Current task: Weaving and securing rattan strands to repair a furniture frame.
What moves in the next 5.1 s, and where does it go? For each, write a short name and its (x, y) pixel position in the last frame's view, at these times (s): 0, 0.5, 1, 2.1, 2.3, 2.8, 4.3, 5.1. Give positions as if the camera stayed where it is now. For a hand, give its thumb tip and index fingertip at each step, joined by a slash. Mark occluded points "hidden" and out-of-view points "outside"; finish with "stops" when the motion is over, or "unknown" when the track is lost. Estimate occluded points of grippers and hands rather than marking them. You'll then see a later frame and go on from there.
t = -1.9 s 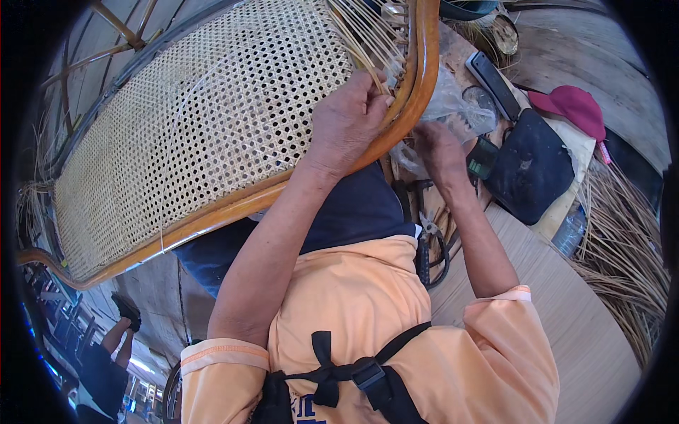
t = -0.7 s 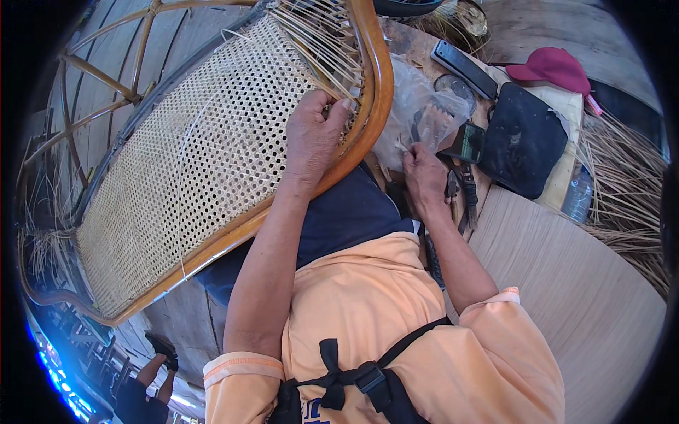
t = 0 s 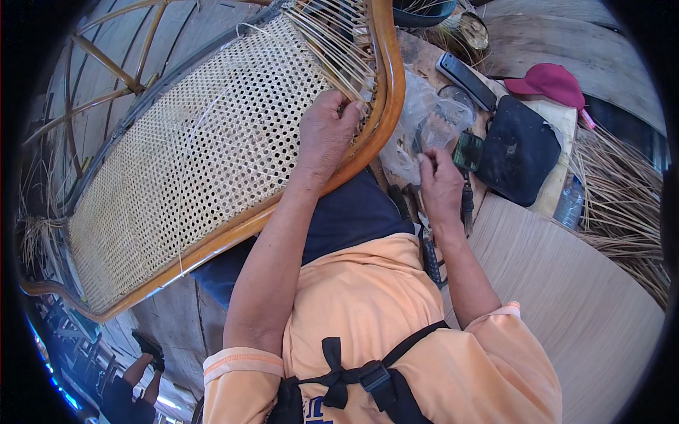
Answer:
clear plastic bag: (424, 127) (423, 122) (421, 128) (404, 142) (404, 139) (426, 122) (424, 123) (426, 133)
left hand: (358, 105)/(351, 106) (359, 102)/(351, 102) (361, 100)/(356, 94) (369, 108)/(361, 104) (353, 119)/(345, 109) (373, 191)/(371, 181) (373, 188)/(372, 185) (399, 173)/(404, 167)
right hand: (425, 155)/(423, 153) (408, 157)/(412, 157) (431, 154)/(433, 149) (428, 116)/(425, 103) (426, 125)/(420, 120) (405, 149)/(401, 152) (408, 152)/(412, 151) (448, 211)/(450, 202)

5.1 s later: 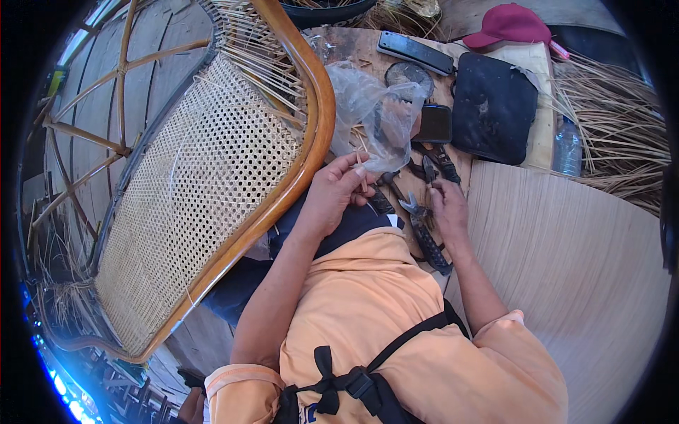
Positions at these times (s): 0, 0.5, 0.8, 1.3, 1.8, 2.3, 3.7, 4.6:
small rattan peg: (364, 182) (366, 178) (370, 197) (375, 186) hidden hidden (368, 176) (369, 174)
short thick rattan stick: hidden hidden (431, 203) (392, 189) (419, 203) (391, 185) hidden (440, 188)
left hand: (361, 168)/(368, 161) (362, 167)/(373, 165) (372, 183)/(381, 181) (378, 189)/(382, 194) (373, 179)/(381, 181) (370, 186)/(372, 189) (366, 184)/(370, 184) (367, 184)/(369, 181)
right hand: (434, 191)/(435, 182) (421, 236)/(436, 207) (420, 215)/(428, 213) (378, 196)/(390, 197) (413, 216)/(421, 214) (397, 191)/(393, 180) (427, 210)/(442, 188) (441, 192)/(453, 179)

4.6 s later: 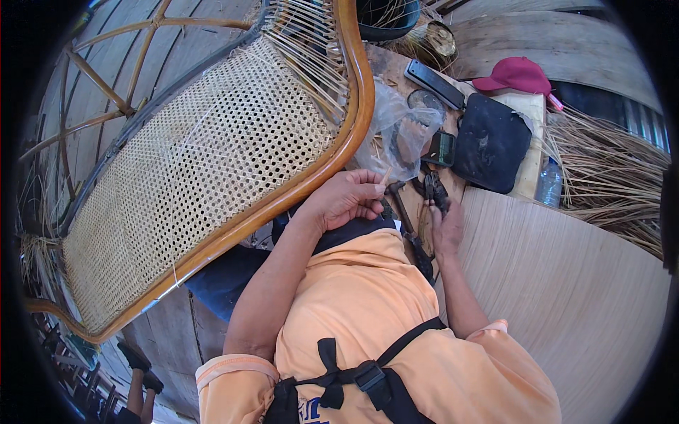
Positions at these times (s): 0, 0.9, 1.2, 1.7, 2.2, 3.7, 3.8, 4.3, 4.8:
black-handled scissors: (421, 258) (425, 259) (426, 260) (408, 264) (350, 239) (409, 229) stops
small rattan peg: (384, 178) (379, 174) (379, 173) (342, 183) (316, 221) (364, 116) (357, 114) (353, 115) hidden
short thick rattan stick: (432, 206) (443, 217) stops
left hand: (381, 186)/(382, 185) (374, 178)/(380, 184) (374, 181)/(378, 182) (336, 196)/(340, 195) (310, 241)/(317, 230) (326, 113)/(325, 109) (331, 109)/(330, 106) (336, 107)/(337, 110) (335, 106)/(331, 106)
right hand: (432, 209)/(444, 199) (418, 234)/(424, 221) (420, 247)/(423, 237) (413, 261)/(394, 236) (346, 254)/(352, 216) (375, 114)/(371, 107) (369, 109)/(364, 103) (364, 112)/(356, 105) (360, 115)/(347, 108)

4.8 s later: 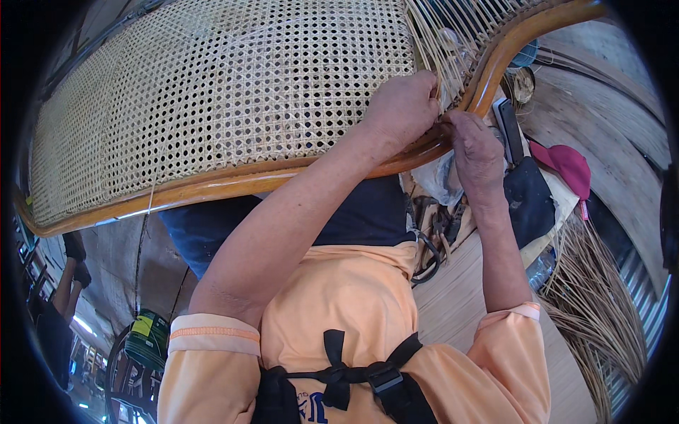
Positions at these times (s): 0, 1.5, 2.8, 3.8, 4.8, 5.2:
black-handled scissors: (423, 250) hidden (516, 140) (435, 226) (380, 72) (408, 132)
long thin rattan strand: (153, 191) (153, 191) (153, 191) (253, 41) outside outside
left hand: (433, 99)/(425, 95) (413, 109)/(415, 98) (396, 82)/(401, 73) (402, 51)/(393, 56) (387, 4)/(376, 9) outside
right hand: (454, 128)/(450, 114) (417, 244)/(426, 232) (492, 169)/(524, 144) (419, 234)/(423, 212) (394, 46)/(356, 67) (392, 124)/(372, 147)

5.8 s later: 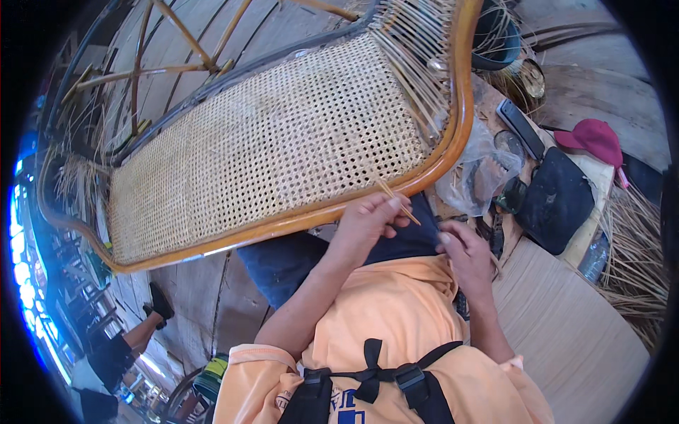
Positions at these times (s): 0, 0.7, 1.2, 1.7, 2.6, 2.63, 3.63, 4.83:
long thin rattan strand: (390, 195) (400, 221) (359, 220) (361, 193) (406, 226) (406, 228) (332, 257) (379, 217)
small dark knife: hidden hidden (484, 245) (481, 244) (410, 252) (404, 253) (517, 241) (390, 220)
left hand: (398, 198)/(404, 201) (381, 217)/(391, 203) (362, 210)/(375, 198) (357, 209)/(354, 211) (382, 244)/(377, 241) (379, 244)/(374, 242) (306, 277)/(308, 276) (377, 222)/(378, 240)
right hand: (445, 238)/(442, 227) (418, 238)/(414, 243) (503, 240)/(499, 237) (489, 248)/(494, 240) (412, 266)/(412, 231) (403, 267)/(402, 231) (533, 200)/(524, 196) (390, 230)/(389, 206)

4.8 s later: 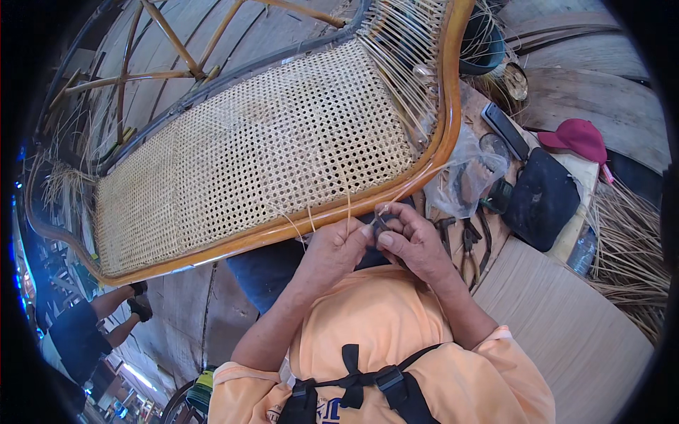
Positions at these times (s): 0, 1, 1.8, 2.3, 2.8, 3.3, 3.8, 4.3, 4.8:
long thin rattan strand: (366, 223) (324, 276) (360, 251) (364, 240) (362, 222) (346, 249) (331, 210) (348, 190) (361, 202)
small dark knife: (382, 225) (490, 230) (381, 224) (427, 239) (468, 253) stops
left hand: (368, 227)/(369, 246) (299, 293)/(298, 301) (343, 259)/(340, 260) (343, 257)/(342, 265) (341, 225)/(340, 210) (347, 264)/(360, 264) (346, 230)/(350, 223) (357, 207)/(361, 206) (350, 191)/(356, 190)
right hand: (382, 235)/(379, 212) (494, 193)/(485, 194) (388, 241)/(376, 228) (413, 207)/(405, 203) (390, 208)/(381, 203) (366, 275)/(358, 271) (362, 253)/(352, 233) (376, 236)/(371, 236) (379, 234)/(375, 239)

